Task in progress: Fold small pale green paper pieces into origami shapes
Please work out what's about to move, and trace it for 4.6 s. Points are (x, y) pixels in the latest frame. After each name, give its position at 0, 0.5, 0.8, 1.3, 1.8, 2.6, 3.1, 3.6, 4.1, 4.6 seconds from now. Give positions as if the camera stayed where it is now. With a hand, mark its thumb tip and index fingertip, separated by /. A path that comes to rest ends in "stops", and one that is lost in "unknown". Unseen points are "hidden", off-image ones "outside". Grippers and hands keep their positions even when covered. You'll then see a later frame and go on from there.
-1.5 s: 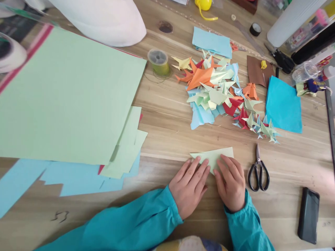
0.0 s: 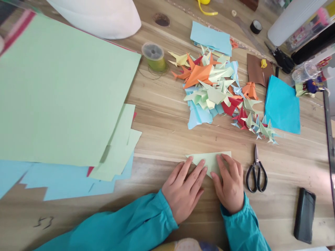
left hand: (204, 187)/(208, 169) (205, 188)/(208, 169) (204, 187)/(205, 168) (204, 187)/(205, 167) (204, 187)/(204, 168) (204, 187)/(205, 168) (204, 187)/(204, 168) (204, 187)/(204, 168) (205, 188)/(205, 168) (202, 180)/(199, 158)

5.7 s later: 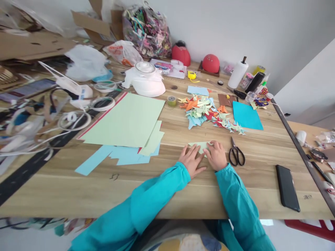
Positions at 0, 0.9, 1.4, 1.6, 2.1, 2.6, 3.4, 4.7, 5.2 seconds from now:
left hand: (205, 167)/(205, 154) (207, 177)/(207, 160) (198, 151)/(201, 147) (197, 149)/(198, 145) (196, 146)/(197, 142) (195, 143)/(197, 136) (193, 144)/(197, 137) (194, 151)/(199, 145) (202, 166)/(205, 159)
right hand: (204, 150)/(206, 144) (208, 147)/(207, 144) (200, 157)/(202, 147) (193, 164)/(198, 151) (193, 164)/(197, 151) (193, 165)/(197, 152) (190, 145)/(195, 138) (203, 165)/(203, 158) (193, 146)/(195, 139)

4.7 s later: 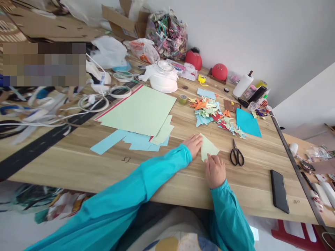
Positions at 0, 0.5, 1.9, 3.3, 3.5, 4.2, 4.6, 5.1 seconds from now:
small folded pale green paper: (208, 148) (206, 143) (205, 144) (207, 152) (206, 150) (207, 153) (212, 146) (211, 139)
left hand: (199, 148)/(203, 142) (204, 162)/(207, 156) (203, 162)/(207, 156) (200, 140)/(199, 141) (203, 144)/(199, 138) (202, 140)/(201, 136) (205, 165)/(212, 146) (205, 142)/(204, 144)
right hand: (207, 161)/(207, 154) (198, 143)/(201, 137) (198, 138)/(200, 132) (201, 167)/(200, 162) (203, 162)/(202, 159) (208, 147)/(212, 141) (219, 142)/(218, 140) (216, 149)/(214, 140)

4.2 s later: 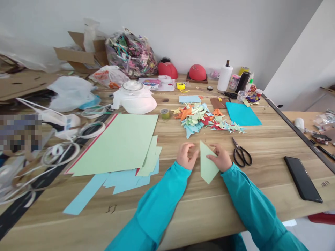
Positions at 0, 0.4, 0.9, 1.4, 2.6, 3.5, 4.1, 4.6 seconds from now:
small folded pale green paper: (208, 163) (211, 153) (206, 147) (208, 149) (210, 155) stops
left hand: (198, 151)/(195, 146) (210, 177)/(210, 153) (200, 153)/(200, 155) (207, 160)/(200, 146) (204, 155)/(205, 157) (205, 154)/(204, 158) (204, 154)/(203, 161) (208, 160)/(205, 158)
right hand: (207, 155)/(210, 147) (216, 146)/(215, 144) (216, 155)/(210, 147) (207, 156)/(209, 153) (212, 151)/(213, 150) (211, 154)/(212, 150) (211, 152)/(213, 148) (209, 155)/(211, 151)

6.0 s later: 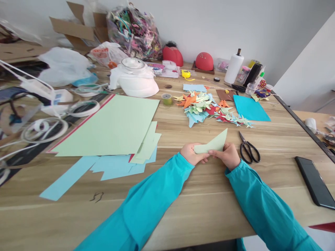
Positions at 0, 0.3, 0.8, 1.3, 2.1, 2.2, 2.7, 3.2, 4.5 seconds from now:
small folded pale green paper: (214, 144) (213, 143) (212, 143) (211, 141) (209, 140) (208, 139) (212, 142) (211, 140) (208, 142)
left hand: (213, 155)/(210, 151) (213, 153)/(209, 149) (213, 153)/(208, 149) (212, 151)/(207, 148) (210, 149)/(205, 148) (210, 149)/(205, 148) (213, 151)/(209, 147) (212, 150)/(206, 148) (205, 146)/(208, 149)
right hand: (209, 154)/(211, 152) (209, 155)/(211, 153) (208, 154)/(210, 149) (209, 150)/(217, 155) (216, 141)/(220, 152) (215, 143)/(217, 152) (208, 151)/(212, 156) (210, 149)/(214, 151) (214, 147)/(216, 138)

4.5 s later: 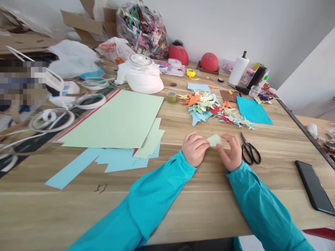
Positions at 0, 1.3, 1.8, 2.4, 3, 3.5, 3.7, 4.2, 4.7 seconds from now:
small folded pale green paper: (211, 141) (204, 136) (211, 141) (209, 139) (212, 140) (213, 140) (208, 138) stops
left hand: (208, 145)/(210, 148) (200, 139)/(203, 142) (211, 148)/(211, 149) (199, 140)/(202, 139) (206, 144)/(208, 142) (208, 146)/(210, 148) (202, 141)/(205, 143) (207, 146)/(210, 146) (203, 143)/(206, 143)
right hand: (216, 146)/(218, 138) (225, 143)/(223, 144) (214, 148)/(210, 150) (217, 146)/(215, 148) (217, 145)/(214, 147) (212, 149)/(208, 149) (218, 146)/(215, 148) (215, 147)/(211, 147) (217, 145)/(214, 146)

